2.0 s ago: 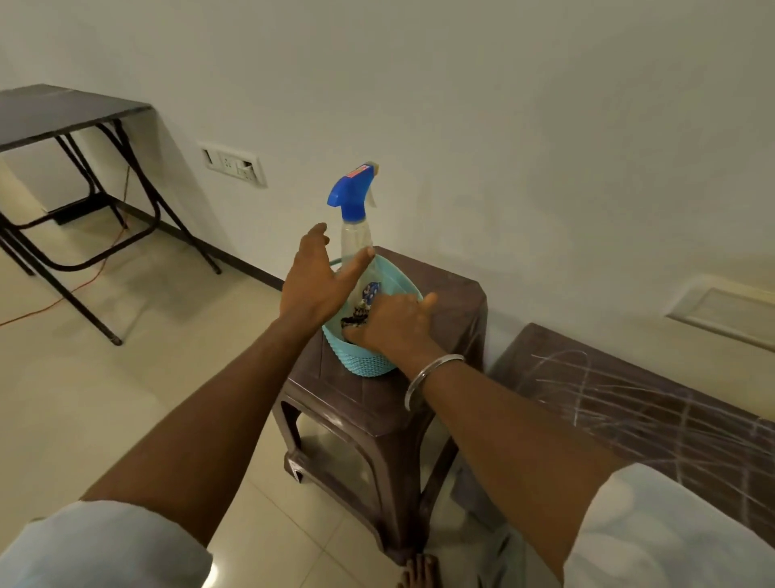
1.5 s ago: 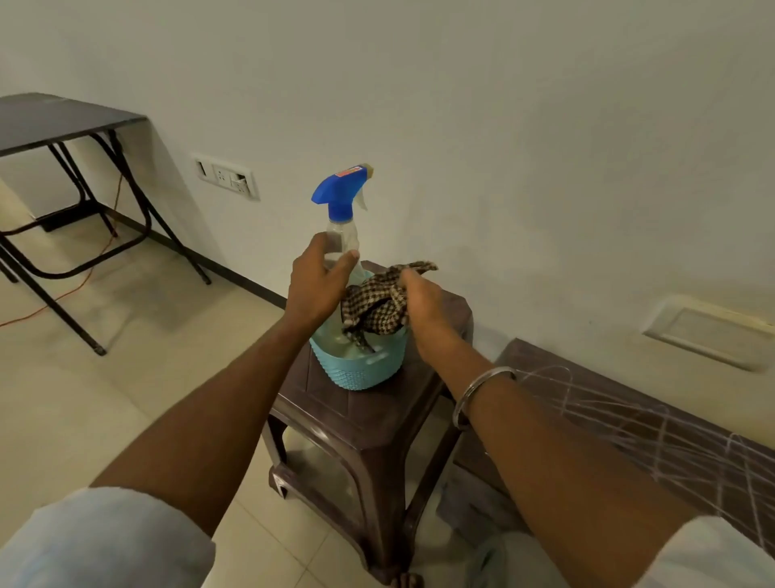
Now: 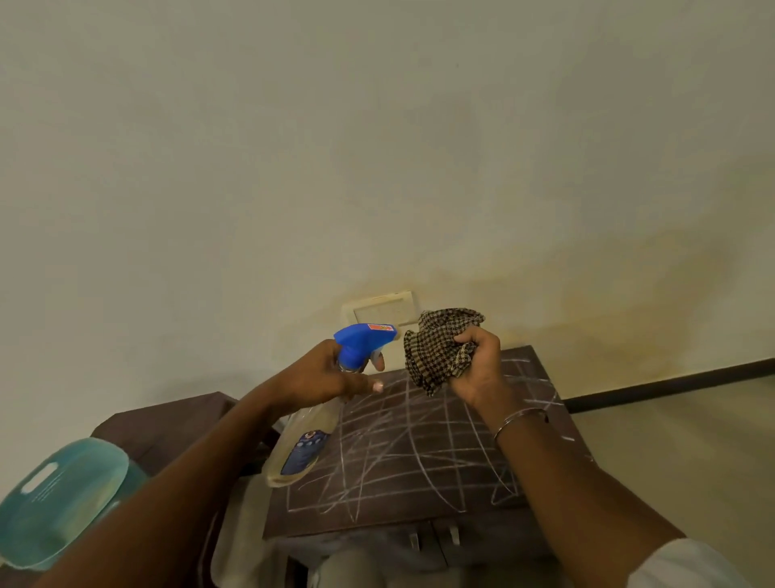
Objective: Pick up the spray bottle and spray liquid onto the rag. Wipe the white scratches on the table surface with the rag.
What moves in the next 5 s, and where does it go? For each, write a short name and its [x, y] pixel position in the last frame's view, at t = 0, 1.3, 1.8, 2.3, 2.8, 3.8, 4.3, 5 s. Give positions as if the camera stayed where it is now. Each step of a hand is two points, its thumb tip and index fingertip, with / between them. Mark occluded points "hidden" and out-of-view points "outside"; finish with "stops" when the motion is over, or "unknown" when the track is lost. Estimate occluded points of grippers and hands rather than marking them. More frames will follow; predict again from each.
clear spray bottle with blue trigger: [321, 412] [305, 445] [297, 447] [176, 407] outside outside hidden hidden
black and beige checkered rag: [440, 348] [434, 358] [419, 365] [267, 371] [131, 433] [250, 415] [472, 422] [589, 443]
left hand: [386, 381]/[381, 361] [380, 401]/[373, 378] [367, 387]/[356, 374] [185, 335]/[192, 336] outside [26, 480]/outside [344, 388]/[349, 383] [507, 460]/[504, 459]
right hand: [456, 337]/[436, 324] [450, 348]/[428, 336] [433, 353]/[412, 340] [273, 350]/[259, 348] [131, 407]/[116, 412] [255, 377]/[235, 396] [479, 390]/[456, 401] [575, 443]/[582, 442]

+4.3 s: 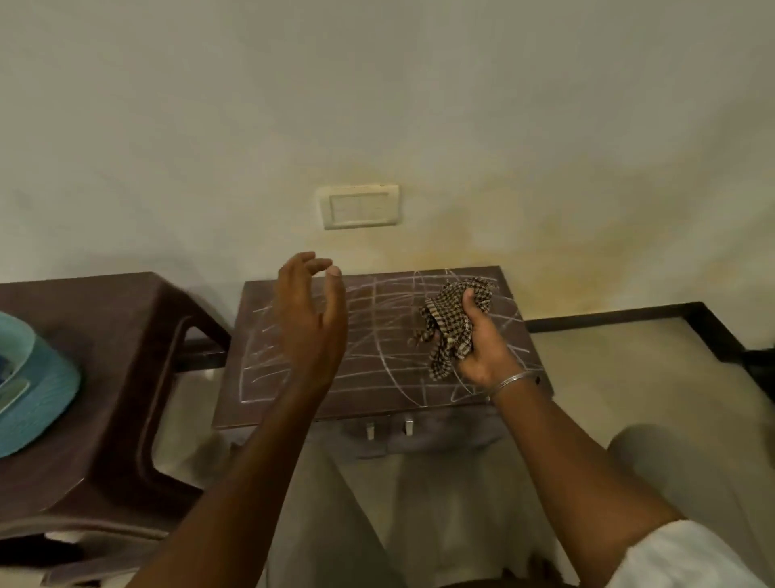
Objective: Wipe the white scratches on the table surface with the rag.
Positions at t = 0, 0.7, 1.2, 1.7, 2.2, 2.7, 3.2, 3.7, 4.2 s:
black and beige checkered rag: [452, 324] [546, 352] [531, 373] [534, 369] [530, 367] [525, 365] [522, 349] [511, 328] [510, 326]
left hand: [331, 271]/[333, 267] [472, 362]/[466, 363] [490, 367]/[478, 352] [488, 369]/[478, 344] [488, 367]/[478, 344] [489, 367]/[479, 341] stops
right hand: [465, 293]/[437, 303] [534, 351]/[539, 351] [542, 375]/[524, 360] [547, 376]/[528, 364] [520, 375]/[525, 369] [521, 371]/[518, 364] [516, 354]/[514, 348] [505, 331]/[506, 327] [507, 329]/[507, 323]

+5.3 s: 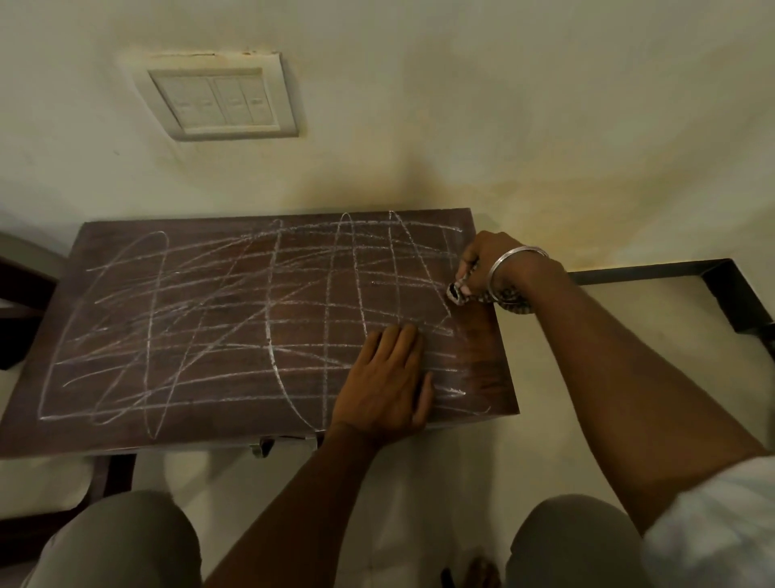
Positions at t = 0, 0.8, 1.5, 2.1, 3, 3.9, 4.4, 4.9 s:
black and beige checkered rag: [470, 291] [456, 239] [446, 220] [440, 219] [431, 243] [429, 249] [428, 276] [429, 307]
left hand: [430, 375]/[413, 341] [428, 371]/[411, 333] [427, 372]/[412, 333] [427, 372]/[412, 335] [426, 373]/[413, 335] [426, 373]/[413, 335] [414, 378]/[403, 337] [387, 375]/[372, 340]
right hand: [465, 292]/[461, 285] [453, 238]/[451, 241] [450, 219]/[443, 218] [441, 218]/[438, 212] [426, 248]/[420, 242] [425, 253]/[418, 249] [426, 282]/[414, 279] [429, 312]/[417, 308]

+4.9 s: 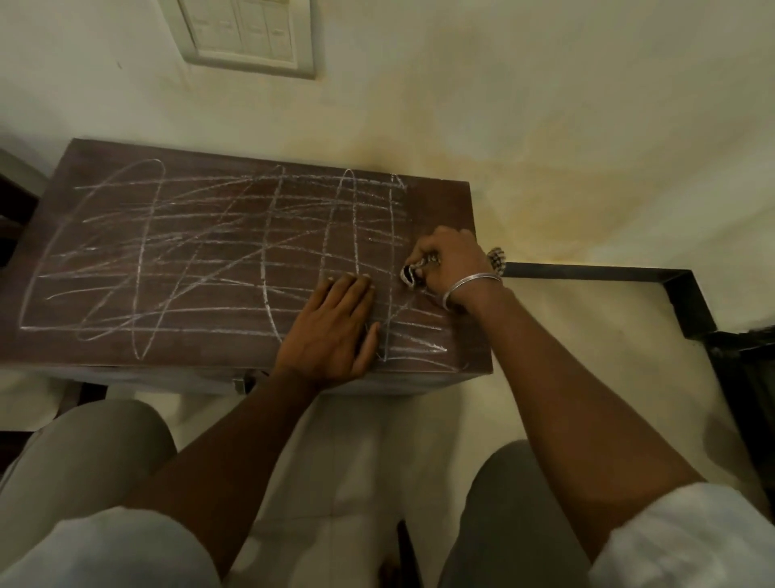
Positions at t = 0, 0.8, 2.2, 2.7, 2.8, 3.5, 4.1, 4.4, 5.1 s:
black and beige checkered rag: [421, 268] [432, 300] [413, 327] [396, 333] [395, 344] [398, 299] [403, 294] [400, 269] [400, 243]
right hand: [420, 273]/[409, 268] [426, 308]/[414, 303] [410, 331]/[400, 326] [397, 332]/[385, 326] [392, 350]/[380, 342] [398, 300]/[388, 299] [401, 294]/[392, 292] [400, 269]/[389, 268] [399, 241]/[391, 240]

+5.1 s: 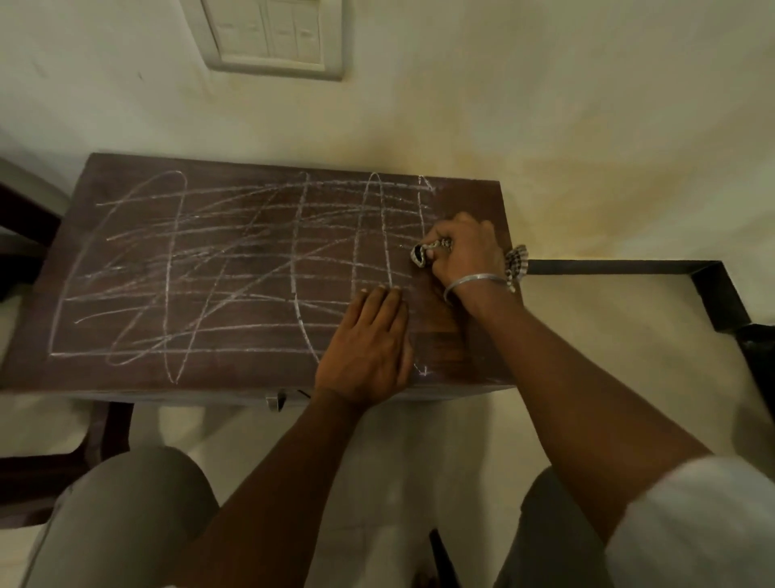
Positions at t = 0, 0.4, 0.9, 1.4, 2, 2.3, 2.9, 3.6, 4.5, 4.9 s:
black and beige checkered rag: [434, 250] [432, 255] [427, 202] [428, 192] [403, 213] [405, 202] [400, 234] [393, 229] [397, 281] [396, 296]
left hand: [407, 336]/[395, 303] [405, 336]/[394, 303] [407, 335]/[397, 303] [408, 334]/[399, 302] [406, 335]/[397, 303] [403, 333]/[393, 304] [404, 334]/[395, 304] [405, 336]/[395, 305] [351, 347]/[337, 313] [349, 349]/[337, 315]
right hand: [433, 247]/[424, 247] [431, 253]/[421, 250] [426, 202]/[417, 202] [431, 190]/[421, 188] [399, 213]/[392, 210] [399, 203]/[393, 203] [395, 236]/[389, 232] [388, 231]/[382, 226] [390, 285]/[383, 283] [397, 295]/[386, 293]

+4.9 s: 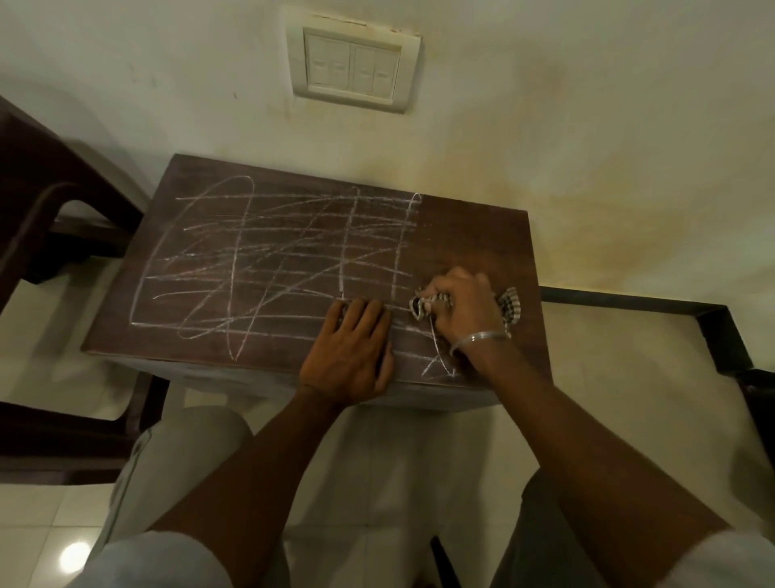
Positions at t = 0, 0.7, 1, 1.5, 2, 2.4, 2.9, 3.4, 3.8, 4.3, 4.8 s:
black and beige checkered rag: [432, 303] [435, 317] [438, 357] [432, 372] [415, 371] [401, 372] [398, 359] [401, 323] [399, 324] [402, 300] [402, 279]
left hand: [388, 346]/[377, 316] [386, 352]/[376, 318] [385, 354]/[376, 319] [385, 356]/[375, 321] [360, 348]/[355, 317] [360, 347]/[356, 318] [360, 343]/[356, 314] stops
right hand: [433, 302]/[424, 300] [431, 318]/[422, 315] [437, 358]/[426, 351] [434, 377]/[424, 367] [414, 371]/[403, 365] [403, 372]/[392, 367] [401, 360]/[389, 352] [403, 322]/[392, 319] [401, 326]/[392, 320] [403, 301]/[394, 297] [400, 280]/[393, 275]

